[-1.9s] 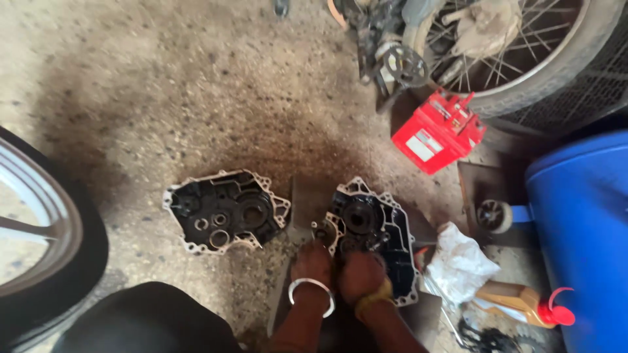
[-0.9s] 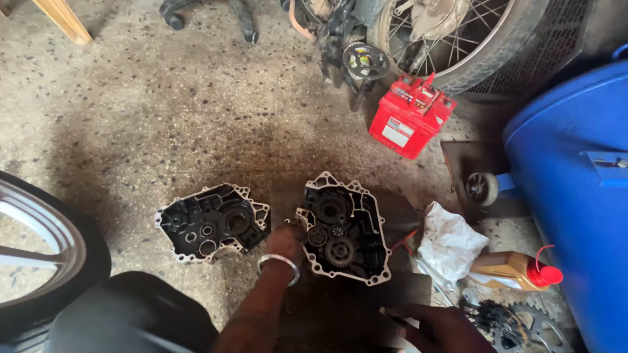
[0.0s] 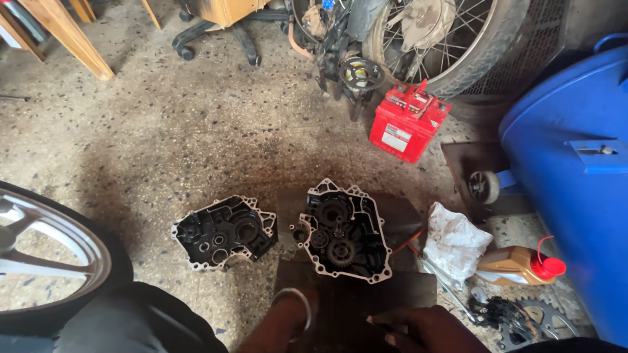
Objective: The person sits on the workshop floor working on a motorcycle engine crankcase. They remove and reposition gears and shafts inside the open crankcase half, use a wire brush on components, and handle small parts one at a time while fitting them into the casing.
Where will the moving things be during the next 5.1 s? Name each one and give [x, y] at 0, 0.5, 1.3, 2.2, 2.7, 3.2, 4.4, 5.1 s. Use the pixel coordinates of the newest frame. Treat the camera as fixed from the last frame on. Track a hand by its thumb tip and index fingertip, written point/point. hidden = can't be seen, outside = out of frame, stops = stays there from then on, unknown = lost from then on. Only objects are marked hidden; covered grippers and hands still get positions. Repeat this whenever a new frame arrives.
thin dark scraper blade: [389, 325] [388, 328] [388, 329] [464, 269] [510, 253] [437, 242] [462, 243] [475, 252]
small grey rag: [304, 249] [307, 258] [303, 262] [246, 230] [202, 205] [210, 183] [235, 204] hidden
left hand: [318, 281]/[318, 278] [307, 266]/[311, 263] [307, 264]/[307, 260] [335, 299]/[328, 303] [192, 196]/[206, 192] [191, 183]/[197, 173] [253, 192]/[242, 201] [284, 235]/[287, 243]
right hand: [390, 339]/[373, 317] [392, 343]/[377, 321] [392, 346]/[377, 323] [448, 286]/[453, 268] [501, 265]/[509, 246] [421, 244]/[419, 243] [463, 267]/[470, 260] [454, 250]/[445, 257]

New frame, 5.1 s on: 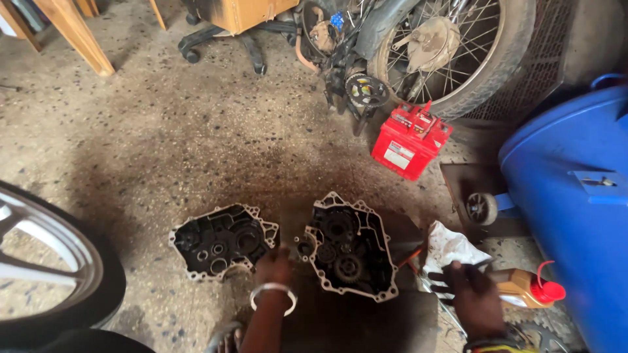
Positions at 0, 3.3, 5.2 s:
thin dark scraper blade: [475, 267] [458, 167] hidden
left hand: [286, 243]/[286, 252] [411, 330]/[414, 338] [331, 155]/[322, 147]
right hand: [455, 264]/[445, 271] [436, 163]/[433, 158] [361, 299]/[357, 281]

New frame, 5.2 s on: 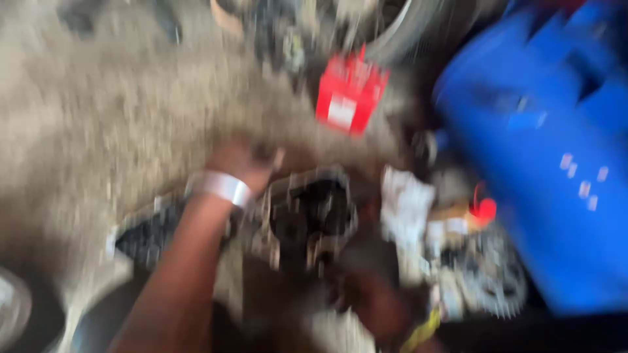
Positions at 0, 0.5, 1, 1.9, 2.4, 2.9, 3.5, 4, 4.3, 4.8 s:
crankcase half with gears: [308, 214] [308, 214] [312, 218] [321, 228] [320, 232] [324, 231] [322, 224] stops
thin dark scraper blade: hidden hidden hidden [376, 277] [389, 274] [375, 275] [398, 241] [385, 240] [371, 241] [369, 247]

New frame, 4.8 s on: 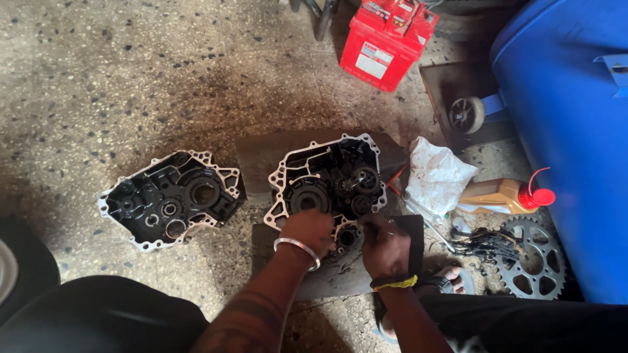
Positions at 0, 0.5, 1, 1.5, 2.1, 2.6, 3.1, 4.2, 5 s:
thin dark scraper blade: [383, 226] [379, 226] [385, 214] [390, 216] [380, 215] [377, 217] [385, 225] [395, 220] [389, 222]
left hand: [333, 246]/[324, 232] [332, 247]/[323, 233] [268, 196]/[264, 195] [291, 232]/[282, 228] [299, 236]/[281, 216] [303, 248]/[268, 205] stops

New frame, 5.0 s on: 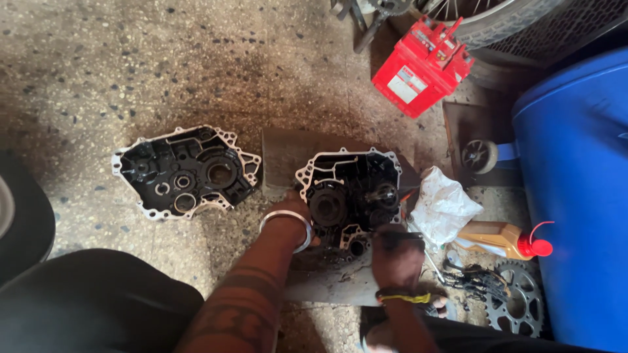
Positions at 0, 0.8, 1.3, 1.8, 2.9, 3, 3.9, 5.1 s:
thin dark scraper blade: [402, 235] [401, 229] [403, 232] [388, 231] [385, 229] [396, 228] [384, 226] [382, 229]
right hand: [376, 234]/[379, 232] [380, 226]/[385, 222] [377, 230]/[383, 227] [366, 232]/[367, 227] [363, 229]/[367, 226] [374, 226]/[375, 225] [371, 226]/[369, 222] [372, 227]/[366, 225]

